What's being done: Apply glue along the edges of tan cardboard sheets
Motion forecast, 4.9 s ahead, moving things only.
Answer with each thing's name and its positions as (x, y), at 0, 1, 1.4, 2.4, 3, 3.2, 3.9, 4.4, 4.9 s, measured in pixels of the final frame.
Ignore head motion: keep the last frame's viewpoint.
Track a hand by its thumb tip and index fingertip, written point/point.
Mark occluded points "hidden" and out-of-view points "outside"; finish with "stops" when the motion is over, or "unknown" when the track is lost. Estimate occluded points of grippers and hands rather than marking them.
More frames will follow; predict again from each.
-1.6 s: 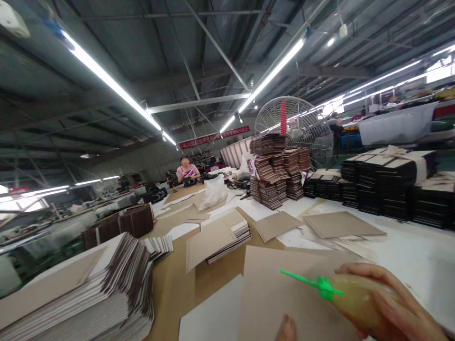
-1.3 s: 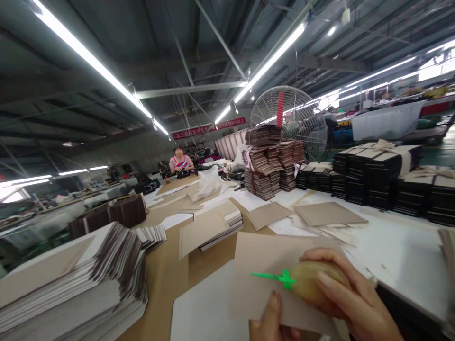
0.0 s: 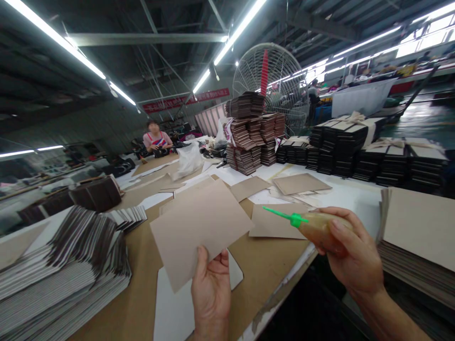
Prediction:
glue bottle with green nozzle: (320, 228) (315, 232) (308, 233) (285, 237) (240, 239) (239, 237) (239, 240) (243, 232) (244, 228)
tan cardboard sheet: (199, 230) (179, 225) (224, 217) (238, 222) (233, 218) (235, 218) (237, 219) (237, 220) (240, 223)
left hand: (205, 246)/(193, 236) (199, 240)/(184, 234) (229, 234)/(217, 228) (239, 233)/(231, 225) (239, 236)/(239, 234) (240, 235)/(242, 232) (242, 238)/(243, 235) (241, 237)/(243, 231) (242, 238)/(240, 229)
right hand: (329, 220)/(324, 212) (329, 222)/(320, 215) (318, 225)/(309, 213) (290, 224)/(286, 214) (239, 241)/(238, 226) (240, 238)/(238, 226) (239, 241)/(238, 233) (240, 232)/(239, 223) (243, 229)/(241, 221)

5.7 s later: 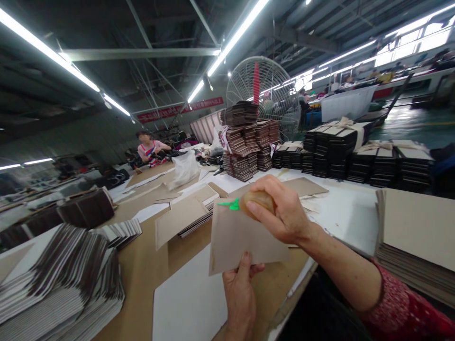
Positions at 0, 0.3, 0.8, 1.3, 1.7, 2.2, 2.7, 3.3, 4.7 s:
glue bottle with green nozzle: (255, 204) (256, 203) (257, 203) (258, 211) (258, 219) (262, 196) (269, 194) (283, 195) (315, 204)
tan cardboard sheet: (247, 235) (248, 235) (247, 236) (248, 238) (248, 239) (248, 238) (248, 241) (244, 241) (238, 239)
left hand: (248, 250)/(238, 239) (249, 250)/(239, 240) (248, 251)/(244, 243) (249, 250)/(239, 241) (247, 250)/(241, 241) (251, 251)/(235, 241) (251, 251)/(235, 241) (249, 251)/(235, 245) (246, 250)/(224, 238)
right hand: (252, 204)/(252, 194) (253, 203)/(253, 195) (254, 205)/(253, 195) (255, 208)/(253, 199) (256, 218)/(252, 208) (258, 197)/(257, 188) (266, 195)/(264, 188) (280, 194)/(278, 188) (310, 203)/(310, 196)

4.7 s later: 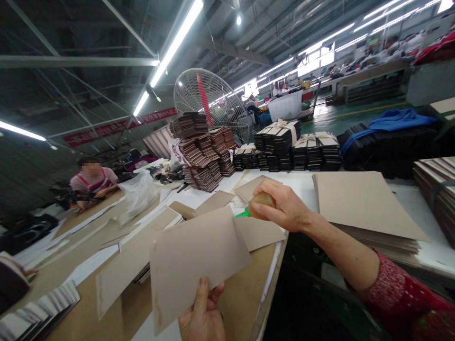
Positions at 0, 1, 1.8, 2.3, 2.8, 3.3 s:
glue bottle with green nozzle: (260, 205) (263, 221) (261, 218) (262, 220) (262, 227) (257, 224)
right hand: (256, 205)/(255, 198) (260, 223)/(258, 214) (259, 220)/(257, 211) (259, 223)/(257, 213) (260, 232)/(257, 220) (255, 229)/(253, 217)

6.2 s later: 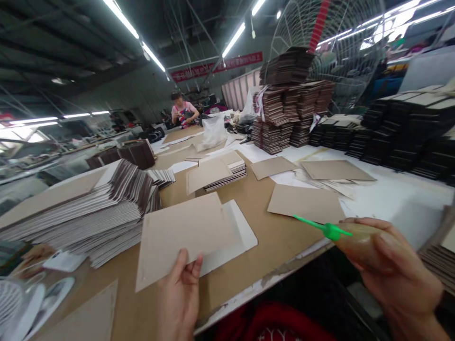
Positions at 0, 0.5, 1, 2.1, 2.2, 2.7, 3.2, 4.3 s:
glue bottle with green nozzle: (359, 242) (358, 239) (377, 240) (378, 223) (378, 219) (353, 212) (328, 221) (316, 215)
tan cardboard sheet: (185, 238) (173, 256) (238, 229) stops
tan cardboard sheet: (304, 204) (304, 204) (304, 204) (284, 198) (279, 193) (267, 181) (271, 185) (294, 193)
left hand: (187, 249)/(172, 240) (164, 273)/(165, 265) (261, 252)/(254, 247) (259, 218)/(250, 219) (253, 217)/(245, 217) (242, 206)/(236, 206) (252, 204)/(245, 196) (287, 210)/(277, 197)
right hand: (375, 233)/(361, 221) (375, 230)/(359, 219) (397, 234)/(377, 222) (397, 212)/(373, 208) (396, 207)/(373, 203) (367, 199)/(348, 194) (338, 204)/(316, 196) (317, 217)/(314, 201)

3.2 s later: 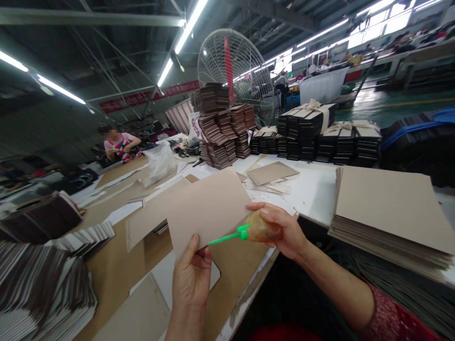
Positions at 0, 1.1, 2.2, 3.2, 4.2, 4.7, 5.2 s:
glue bottle with green nozzle: (260, 228) (240, 233) (239, 222) (246, 203) (250, 192) (249, 197) (251, 191)
tan cardboard sheet: (208, 211) (232, 211) (232, 213) (238, 220) (239, 221) stops
left hand: (199, 236)/(190, 231) (228, 231)/(220, 219) (229, 232)/(222, 221) (232, 236)/(220, 225) stops
right hand: (261, 212)/(249, 207) (240, 235)/(236, 220) (239, 226)/(237, 212) (246, 208)/(245, 193) (247, 195)/(247, 179) (246, 199)/(245, 183) (249, 194)/(248, 182)

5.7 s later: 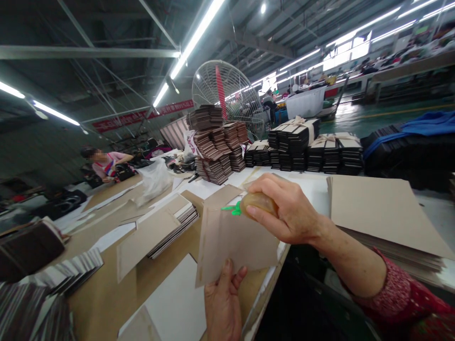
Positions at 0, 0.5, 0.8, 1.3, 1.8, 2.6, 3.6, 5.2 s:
glue bottle with green nozzle: (256, 206) (260, 205) (263, 206) (277, 204) (277, 205) (284, 207) (286, 209) (282, 221)
tan cardboard sheet: (236, 243) (231, 246) (227, 246) (219, 250) (213, 251) (207, 251) stops
left hand: (229, 258)/(213, 246) (226, 259)/(207, 246) (223, 258)/(206, 246) (217, 263)/(197, 250) (213, 265)/(194, 252) (203, 267)/(189, 254) (202, 267)/(188, 254) (201, 265)/(192, 259)
right hand: (250, 209)/(247, 196) (258, 208)/(256, 197) (260, 209)/(260, 199) (270, 205)/(270, 198) (273, 207)/(273, 199) (280, 209)/(279, 199) (281, 211)/(279, 200) (277, 224)/(275, 213)

